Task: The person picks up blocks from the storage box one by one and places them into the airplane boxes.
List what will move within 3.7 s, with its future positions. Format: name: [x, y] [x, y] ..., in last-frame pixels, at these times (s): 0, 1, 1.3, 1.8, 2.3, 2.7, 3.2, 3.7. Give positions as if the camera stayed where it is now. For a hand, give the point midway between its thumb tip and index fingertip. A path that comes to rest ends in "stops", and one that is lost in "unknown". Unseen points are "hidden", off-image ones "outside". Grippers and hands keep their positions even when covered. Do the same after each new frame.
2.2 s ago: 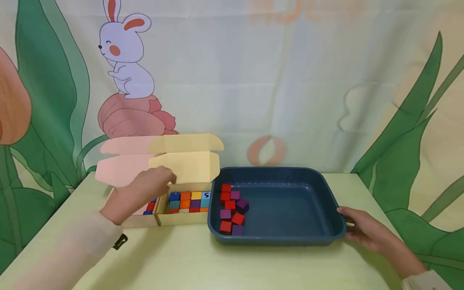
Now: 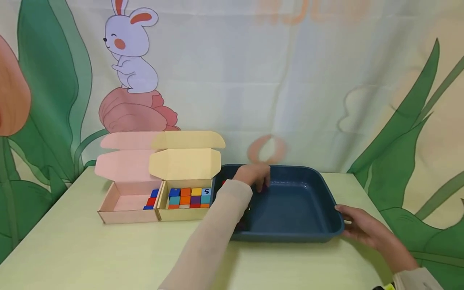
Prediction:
dark purple block: hidden [266, 168] [225, 156] [139, 178] [141, 200] [144, 200] [144, 200] [142, 204]
left hand: [255, 184] [259, 167] [224, 158] [150, 181] [150, 196] [153, 196] [152, 196] [183, 175]

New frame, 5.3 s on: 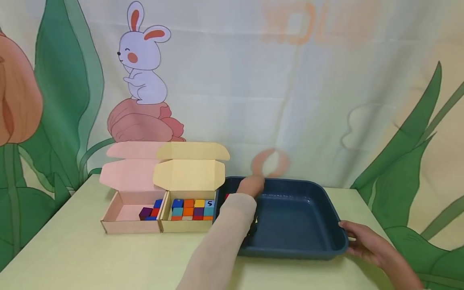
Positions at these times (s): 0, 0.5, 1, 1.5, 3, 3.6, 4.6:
purple block: hidden hidden [266, 195] [183, 172] [147, 204] [145, 210] [146, 210]
left hand: [251, 180] [255, 193] [263, 186] [187, 179] [157, 201] [154, 206] unknown

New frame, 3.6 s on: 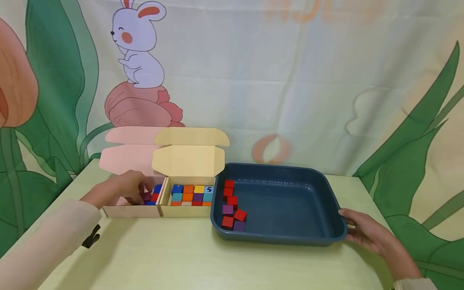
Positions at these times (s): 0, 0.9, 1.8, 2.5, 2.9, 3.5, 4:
red block: [240, 216] [240, 216] [245, 214] [256, 208] [247, 187] [141, 170] [150, 183]

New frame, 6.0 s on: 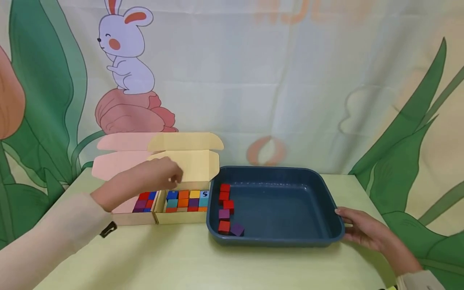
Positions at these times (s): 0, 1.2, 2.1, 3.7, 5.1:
dark purple block: [237, 230] [245, 221] [248, 219] hidden [130, 205]
left hand: [188, 185] [240, 215] [241, 215] unknown

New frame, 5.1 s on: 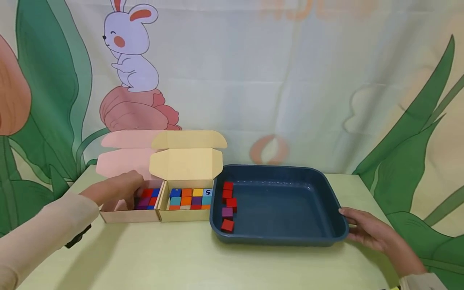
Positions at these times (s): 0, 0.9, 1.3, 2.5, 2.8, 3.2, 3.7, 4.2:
red block: [228, 186] [228, 186] [228, 186] hidden hidden hidden [269, 188] [245, 167]

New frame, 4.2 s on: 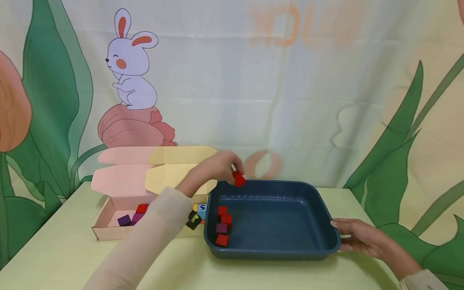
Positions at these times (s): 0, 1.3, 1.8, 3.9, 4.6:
red block: [239, 179] [124, 209] [128, 215] stops
red block: [223, 210] [223, 210] [223, 210] hidden [244, 203]
left hand: [232, 176] [134, 203] [138, 207] [229, 196] [239, 203]

